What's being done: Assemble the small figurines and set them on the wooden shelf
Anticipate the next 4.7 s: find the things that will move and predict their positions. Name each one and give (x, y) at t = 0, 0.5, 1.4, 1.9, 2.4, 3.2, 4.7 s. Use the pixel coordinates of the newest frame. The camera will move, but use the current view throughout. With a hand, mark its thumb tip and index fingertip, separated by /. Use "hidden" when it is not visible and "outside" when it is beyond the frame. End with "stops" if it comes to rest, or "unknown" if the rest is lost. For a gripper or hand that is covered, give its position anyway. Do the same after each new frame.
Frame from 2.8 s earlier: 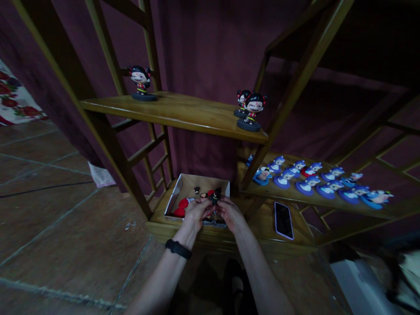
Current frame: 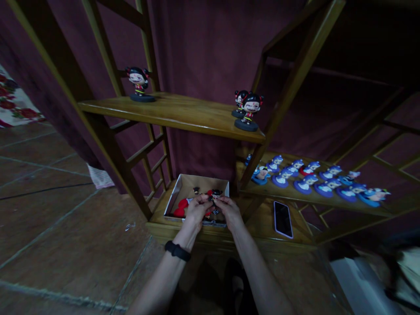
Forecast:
black-haired figurine on round base: (215, 200) (213, 196) (213, 198) (213, 204) (212, 231) (216, 229) (215, 228)
left hand: (215, 202)/(210, 197) (210, 199)/(207, 196) (217, 207)/(212, 198) (218, 215)/(209, 206) (216, 246)/(210, 233) (216, 242)/(217, 231) (214, 239)/(215, 229)
right hand: (216, 200)/(217, 200) (218, 200)/(218, 197) (218, 204)/(218, 199) (219, 210)/(219, 205) (220, 241)/(219, 233) (220, 237)/(222, 229) (218, 236)/(221, 229)

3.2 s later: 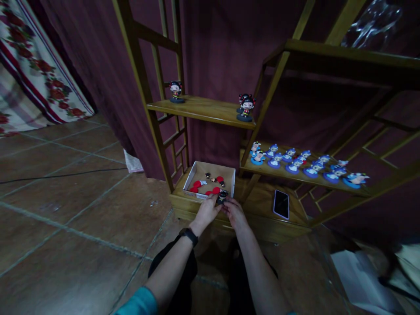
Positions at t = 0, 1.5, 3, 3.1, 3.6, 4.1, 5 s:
left hand: (221, 206)/(222, 200) (220, 205)/(221, 199) (217, 196)/(217, 194) stops

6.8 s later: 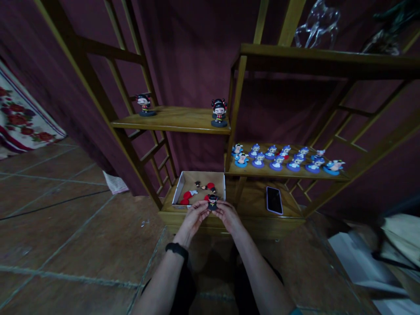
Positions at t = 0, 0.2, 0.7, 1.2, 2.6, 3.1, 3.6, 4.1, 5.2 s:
black-haired figurine on round base: (213, 203) (213, 203) (213, 201) (212, 204) (212, 204) (212, 201) (212, 203) (212, 204) (220, 208)
left hand: (208, 206)/(207, 203) (209, 207)/(208, 202) (215, 210)/(213, 201) (215, 212)/(213, 201) (215, 211)/(214, 206) (216, 210)/(216, 205) (216, 210)/(215, 204) stops
right hand: (217, 204)/(218, 203) (217, 205)/(217, 202) (216, 206)/(217, 203) (215, 209)/(217, 207) (216, 208)/(218, 204) (217, 208)/(218, 203) (217, 209)/(219, 204) (216, 209)/(218, 203) (220, 213)/(219, 204)

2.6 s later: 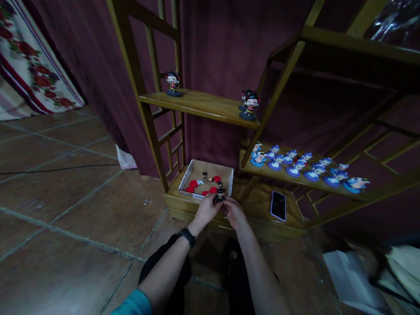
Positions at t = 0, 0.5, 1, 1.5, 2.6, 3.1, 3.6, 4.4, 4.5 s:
black-haired figurine on round base: (219, 196) (220, 194) (220, 195) (220, 197) (226, 202) stops

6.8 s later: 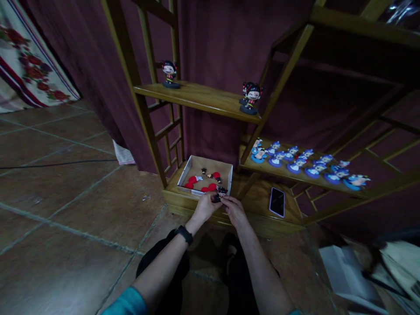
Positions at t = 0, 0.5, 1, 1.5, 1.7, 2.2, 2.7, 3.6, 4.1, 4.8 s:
black-haired figurine on round base: (219, 195) (220, 194) (220, 194) (221, 193) (221, 194) (223, 194) (225, 197) (224, 198) (217, 195) (208, 193)
left hand: (222, 204)/(223, 200) (222, 203)/(223, 197) (222, 203)/(223, 198) (222, 203)/(223, 197) (222, 202)/(222, 194) (221, 204)/(222, 195) (220, 205)/(222, 195) (220, 206)/(222, 197) (220, 204)/(219, 198) (212, 202)/(209, 194)

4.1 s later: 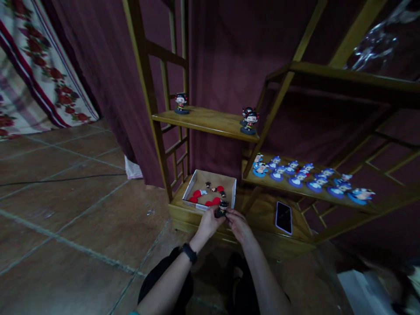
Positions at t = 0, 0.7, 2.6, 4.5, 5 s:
black-haired figurine on round base: (222, 209) (213, 207) (172, 102) stops
left hand: (225, 219)/(224, 212) (217, 216)/(214, 208) (181, 111)/(162, 88) (185, 106)/(168, 77) unknown
right hand: (227, 214)/(228, 211) (229, 214)/(226, 210) (241, 210)/(238, 206) stops

